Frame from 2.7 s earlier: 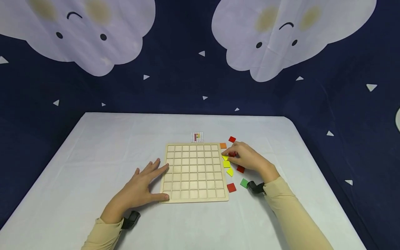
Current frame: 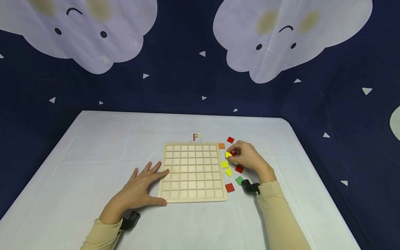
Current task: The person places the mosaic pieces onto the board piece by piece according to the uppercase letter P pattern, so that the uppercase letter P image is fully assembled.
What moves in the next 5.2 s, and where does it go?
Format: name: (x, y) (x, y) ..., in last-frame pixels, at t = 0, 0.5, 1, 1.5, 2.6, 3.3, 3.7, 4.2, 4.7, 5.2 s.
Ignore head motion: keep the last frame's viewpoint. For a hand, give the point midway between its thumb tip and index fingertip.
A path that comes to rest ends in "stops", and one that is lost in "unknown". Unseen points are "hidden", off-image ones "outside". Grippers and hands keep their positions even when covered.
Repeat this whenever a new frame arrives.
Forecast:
yellow mosaic tile with cut corner: (228, 155) (221, 153) (208, 152) (200, 153) stops
right hand: (228, 156) (221, 155) (208, 154) (200, 155) (199, 156) (198, 156) (209, 150) (229, 149) (226, 148) (225, 148)

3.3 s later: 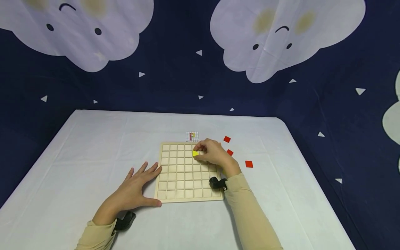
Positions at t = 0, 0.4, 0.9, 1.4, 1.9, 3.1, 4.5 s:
orange square mosaic tile: (218, 145) (218, 145) (218, 145) (218, 145) (218, 145) (219, 146) (195, 148)
right hand: (195, 155) (205, 150) (226, 149) (222, 148) (222, 147) (223, 147) (199, 150)

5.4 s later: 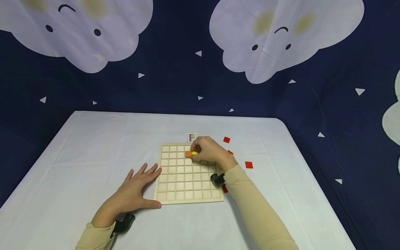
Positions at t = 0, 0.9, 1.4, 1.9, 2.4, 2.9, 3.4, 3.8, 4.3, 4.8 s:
right hand: (192, 156) (192, 156) (191, 156) (192, 156) (197, 151) (223, 139) (229, 141) stops

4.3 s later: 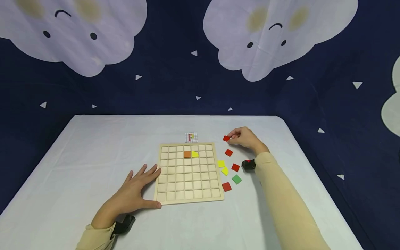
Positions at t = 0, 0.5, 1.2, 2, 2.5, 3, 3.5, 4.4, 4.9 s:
red square mosaic tile: (226, 138) (226, 139) (224, 138) (207, 137) (198, 140) (190, 146) (183, 150) (180, 155) (179, 155)
right hand: (229, 140) (229, 140) (228, 139) (211, 138) (201, 142) (193, 148) (186, 153) (183, 156) (182, 157)

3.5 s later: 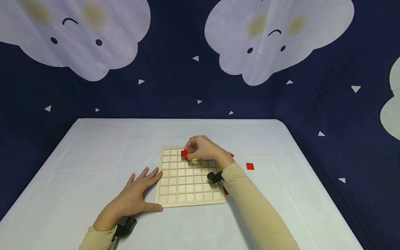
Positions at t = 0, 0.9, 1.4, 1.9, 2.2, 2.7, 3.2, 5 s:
right hand: (188, 155) (184, 159) (184, 159) (184, 159) (184, 159) (191, 155) (213, 152) (233, 158)

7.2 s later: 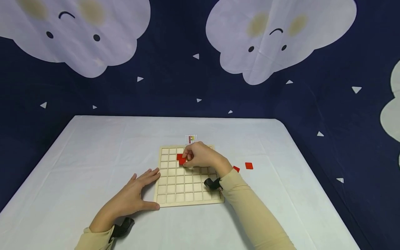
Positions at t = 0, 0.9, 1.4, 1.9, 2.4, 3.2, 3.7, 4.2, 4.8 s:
right hand: (185, 164) (183, 166) (182, 166) (183, 166) (191, 162) (228, 164) (238, 172) stops

